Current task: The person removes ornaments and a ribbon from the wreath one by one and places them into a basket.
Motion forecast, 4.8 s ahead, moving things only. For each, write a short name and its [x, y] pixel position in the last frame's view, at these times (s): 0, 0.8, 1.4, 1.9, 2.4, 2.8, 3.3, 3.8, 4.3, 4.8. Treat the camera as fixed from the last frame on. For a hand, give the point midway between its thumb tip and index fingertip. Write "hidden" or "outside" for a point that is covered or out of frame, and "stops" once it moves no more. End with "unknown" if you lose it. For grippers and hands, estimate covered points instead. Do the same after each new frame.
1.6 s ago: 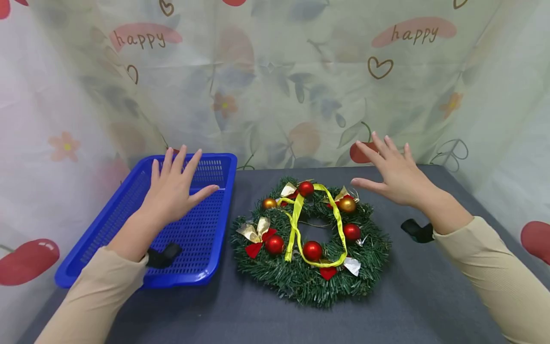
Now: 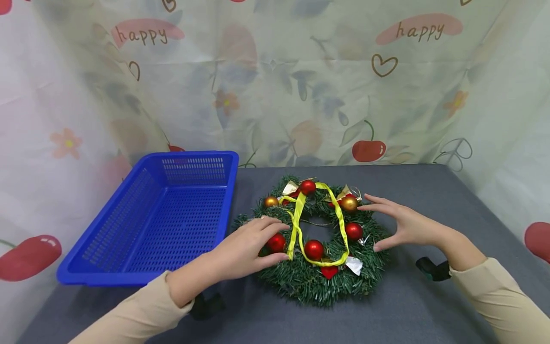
red ball ornament: [277, 244] [277, 245] [277, 243] [277, 239] [271, 225] [265, 217] [245, 202] [228, 191] [209, 181] [197, 180]
left hand: [289, 239] [286, 243] [283, 241] [284, 237] [278, 223] [273, 216] [253, 201] [234, 190] [216, 179] [204, 178]

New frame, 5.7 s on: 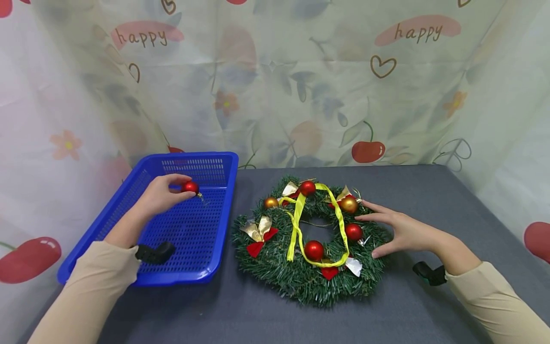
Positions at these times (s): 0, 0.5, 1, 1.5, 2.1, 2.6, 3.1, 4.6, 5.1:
red ball ornament: [190, 189] [188, 195] [154, 215] stops
red ball ornament: [314, 251] [314, 251] [314, 251] [314, 251] [314, 251] [314, 251] [314, 250] [311, 245] [306, 238]
left hand: [197, 186] [196, 193] [195, 195] [208, 186] [257, 205] [301, 239] [320, 249] [315, 243] [309, 236]

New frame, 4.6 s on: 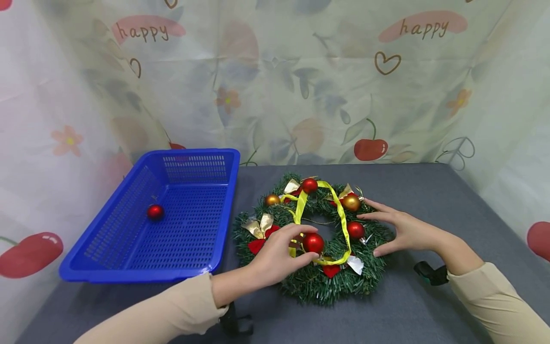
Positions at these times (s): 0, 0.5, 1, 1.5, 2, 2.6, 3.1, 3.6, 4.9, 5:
red ball ornament: [313, 244] [308, 236] [296, 228] [275, 214] [250, 200] [219, 184] [206, 183] [199, 181] [202, 190] [203, 192]
left hand: [317, 241] [311, 234] [300, 225] [279, 213] [255, 200] [225, 184] [211, 180] [204, 179] [208, 188] [208, 190]

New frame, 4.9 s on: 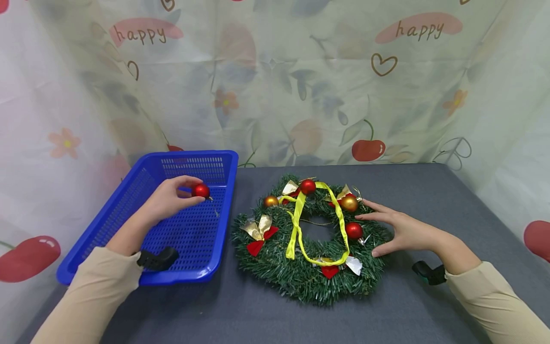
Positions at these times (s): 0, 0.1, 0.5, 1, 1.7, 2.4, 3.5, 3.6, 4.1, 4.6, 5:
gold ball ornament: [271, 203] [271, 203] [271, 203] [271, 203] [271, 203] [271, 203] [271, 201] [271, 201] [272, 197] [279, 194] [280, 195]
left hand: [206, 190] [206, 192] [208, 198] [208, 197] [243, 182] [280, 189] [277, 199] [277, 199] [278, 196] [284, 191] [286, 193]

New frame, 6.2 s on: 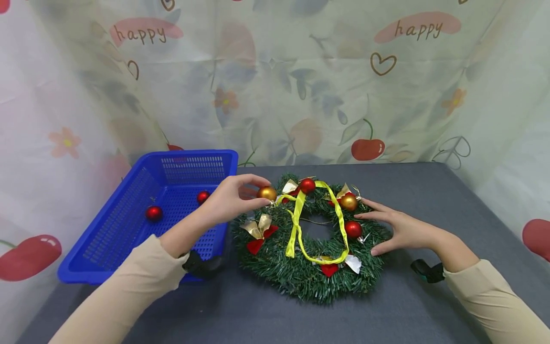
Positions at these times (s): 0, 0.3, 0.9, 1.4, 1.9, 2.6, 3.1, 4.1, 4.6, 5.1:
gold ball ornament: [267, 195] [253, 191] [227, 185] [205, 184] [198, 184] [193, 185] [190, 189] [179, 212] stops
left hand: [271, 194] [257, 189] [230, 184] [209, 180] [202, 180] [198, 182] [197, 186] [196, 192] [203, 182] [256, 184]

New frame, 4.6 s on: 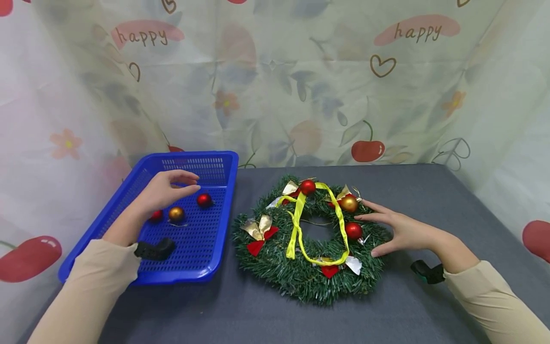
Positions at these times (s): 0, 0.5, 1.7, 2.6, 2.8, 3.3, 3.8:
left hand: [204, 183] [257, 186] [312, 186] [312, 186] [311, 185] [311, 190] [314, 194]

